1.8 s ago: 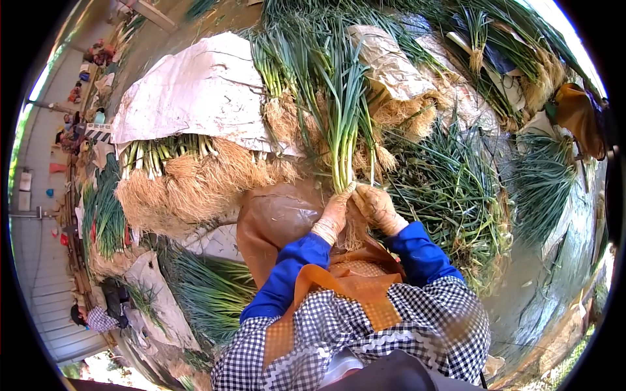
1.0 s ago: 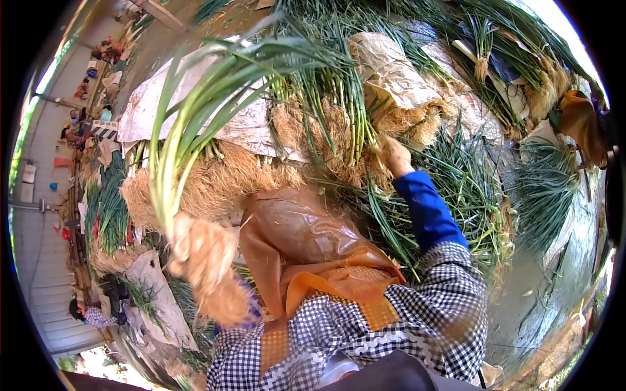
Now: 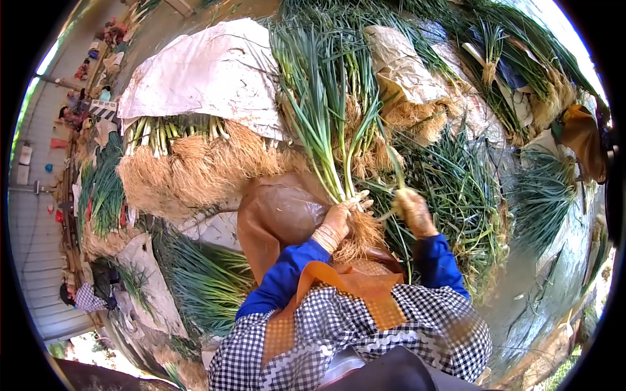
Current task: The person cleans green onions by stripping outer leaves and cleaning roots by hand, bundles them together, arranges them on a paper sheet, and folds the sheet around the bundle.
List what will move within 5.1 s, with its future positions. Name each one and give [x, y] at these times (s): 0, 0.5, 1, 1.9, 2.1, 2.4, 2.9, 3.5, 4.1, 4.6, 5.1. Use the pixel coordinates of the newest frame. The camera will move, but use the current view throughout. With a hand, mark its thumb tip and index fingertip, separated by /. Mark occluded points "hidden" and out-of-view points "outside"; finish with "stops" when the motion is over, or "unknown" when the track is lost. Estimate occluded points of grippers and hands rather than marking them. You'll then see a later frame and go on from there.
thick bunch of green onions: [328, 152] [271, 128] [325, 147] [329, 147] [329, 146] [329, 146] [328, 144] [327, 147] [328, 149] [326, 145] [332, 149]
left hand: [357, 198]/[367, 193] [313, 180]/[312, 164] [377, 209]/[381, 204] [368, 202]/[366, 194] [367, 201]/[365, 194] [370, 202]/[366, 195] [369, 202]/[366, 194] [367, 204]/[363, 195] [369, 204]/[368, 195] [366, 200]/[363, 191] [374, 209]/[370, 188]
right hand: [403, 189]/[400, 197] [366, 127]/[371, 128] [386, 152]/[378, 147] [412, 243]/[415, 246] [446, 237]/[447, 234] [388, 170]/[386, 164] [385, 189]/[390, 190] [377, 169]/[376, 171] [389, 213]/[392, 214] [375, 170]/[385, 176] [388, 175]/[403, 179]

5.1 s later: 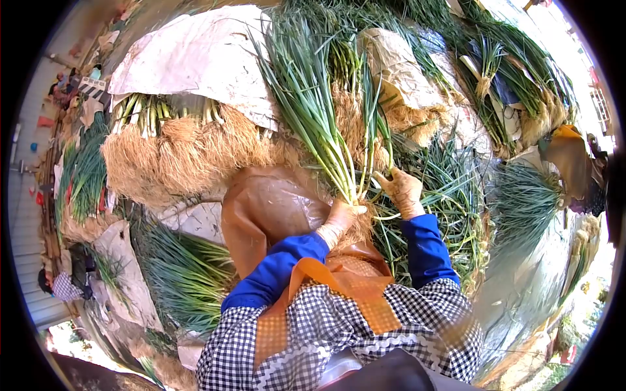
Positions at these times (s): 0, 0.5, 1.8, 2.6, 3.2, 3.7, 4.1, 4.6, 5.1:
left hand: [363, 208]/[361, 187] [357, 201]/[355, 190] [356, 199]/[355, 192] [355, 197]/[355, 192] [351, 194]/[351, 189] [357, 198]/[357, 190] [359, 203]/[357, 192] [351, 194]/[358, 187] [358, 202]/[363, 188]
right hand: [380, 175]/[394, 181] [363, 214]/[369, 215] [378, 214]/[381, 209] [371, 180]/[374, 177] [350, 192]/[353, 196] [386, 220]/[379, 227] [365, 185]/[368, 175] [412, 185]/[396, 188] [367, 187]/[365, 176]

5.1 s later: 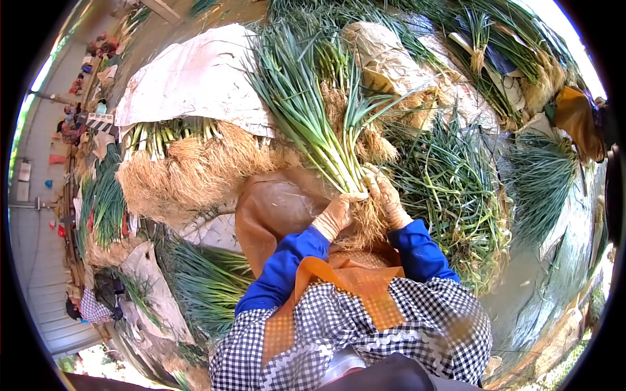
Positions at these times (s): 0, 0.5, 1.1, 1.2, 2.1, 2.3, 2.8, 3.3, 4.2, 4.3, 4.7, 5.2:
thick bunch of green onions: [325, 147] [325, 140] [306, 121] [300, 119] [292, 162] [292, 183] [235, 188] [190, 195] [138, 326] [166, 325] [227, 322] [226, 321]
left hand: [361, 194]/[365, 179] [352, 175]/[361, 172] [304, 154]/[318, 140] [301, 152]/[313, 144] [307, 226]/[318, 213] [257, 247]/[257, 235] [151, 146]/[162, 125] [93, 161]/[97, 136] [159, 346]/[159, 350] [192, 332]/[195, 336] [247, 315]/[251, 311] [247, 303]/[243, 303]
right hand: [368, 179]/[365, 168] [410, 168]/[414, 149] [343, 169]/[336, 162] [347, 198]/[338, 191] [375, 186]/[370, 171] [292, 193]/[262, 188] [353, 162]/[343, 151] [418, 197]/[419, 195] [357, 129]/[361, 141] [338, 159]/[343, 169] [310, 187]/[316, 197] [307, 189]/[311, 198]

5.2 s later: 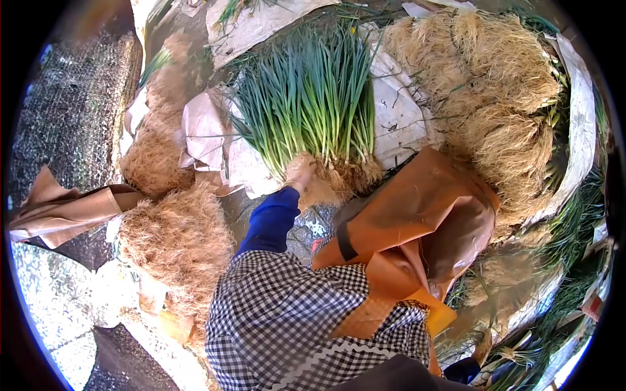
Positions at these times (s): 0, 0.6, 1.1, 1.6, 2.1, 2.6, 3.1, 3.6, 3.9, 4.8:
thin bunch of green onions: hidden hidden hidden hidden hidden [520, 290] [510, 283] [510, 282] [511, 282] [514, 275]
left hand: [316, 162]/[313, 155] [299, 167]/[302, 167] [281, 211]/[274, 210] [321, 160]/[319, 154] [465, 174]/[465, 166] [488, 295]/[487, 290] [472, 286]/[475, 281] [476, 288]/[474, 286] [471, 286]/[476, 279] [481, 273]/[485, 273]
right hand: [482, 270]/[473, 271] [486, 270]/[478, 268] [501, 265]/[493, 261] [475, 301]/[483, 297] [512, 282]/[511, 281] [493, 298]/[492, 290] [498, 292]/[494, 290] [475, 323]/[469, 323] [507, 284]/[501, 278] [484, 279]/[479, 282]

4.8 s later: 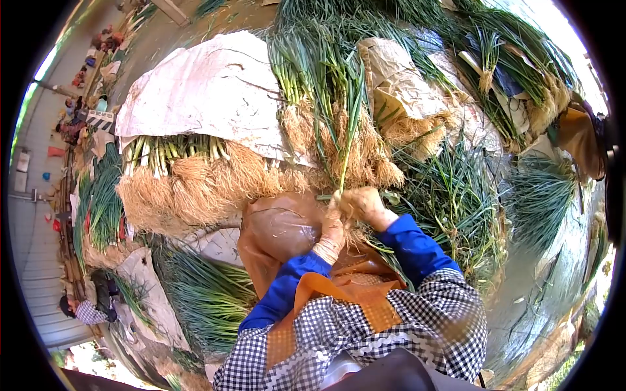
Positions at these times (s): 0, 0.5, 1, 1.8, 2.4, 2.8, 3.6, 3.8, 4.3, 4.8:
thin bunch of green onions: [348, 147] [305, 117] [348, 153] [365, 161] [366, 159] [364, 163] [368, 165] stops
left hand: [337, 200]/[342, 191] [311, 185]/[313, 177] [363, 205]/[366, 205] [369, 209]/[375, 206] [368, 208]/[375, 205] [375, 212]/[374, 207] [380, 211]/[377, 204] [376, 215]/[371, 207] [374, 215]/[377, 207] [372, 214]/[372, 210]
right hand: [341, 199]/[347, 202] [373, 160]/[375, 155] [390, 196]/[385, 198] [398, 192]/[402, 179] [390, 183]/[394, 175] [375, 171]/[380, 173] [382, 163]/[383, 167] [393, 193]/[399, 199] [380, 166]/[378, 166] [395, 181]/[390, 181]

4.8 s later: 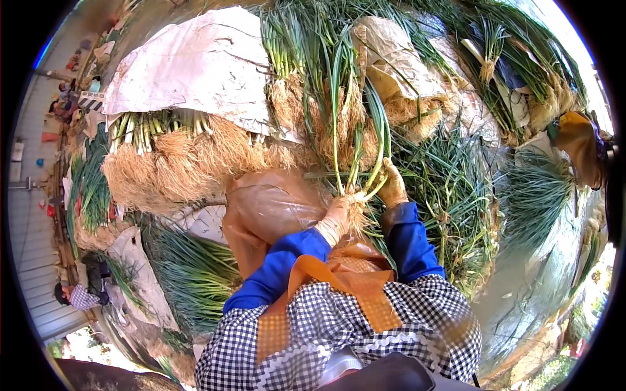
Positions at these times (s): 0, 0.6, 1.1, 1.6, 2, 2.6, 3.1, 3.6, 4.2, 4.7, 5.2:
left hand: [360, 195]/[360, 190] [357, 193]/[360, 191] [358, 195]/[355, 185] [357, 201]/[351, 186] [359, 201]/[353, 185] [360, 201]/[351, 188] stops
right hand: [385, 162]/[380, 162] [370, 168]/[369, 160] [388, 218]/[392, 212] [365, 205]/[373, 213] [370, 169]/[373, 174] [364, 179]/[374, 185] [375, 198]/[383, 198] [367, 188]/[366, 189] [362, 203]/[356, 198] [357, 167]/[358, 164] [357, 161]/[360, 165]

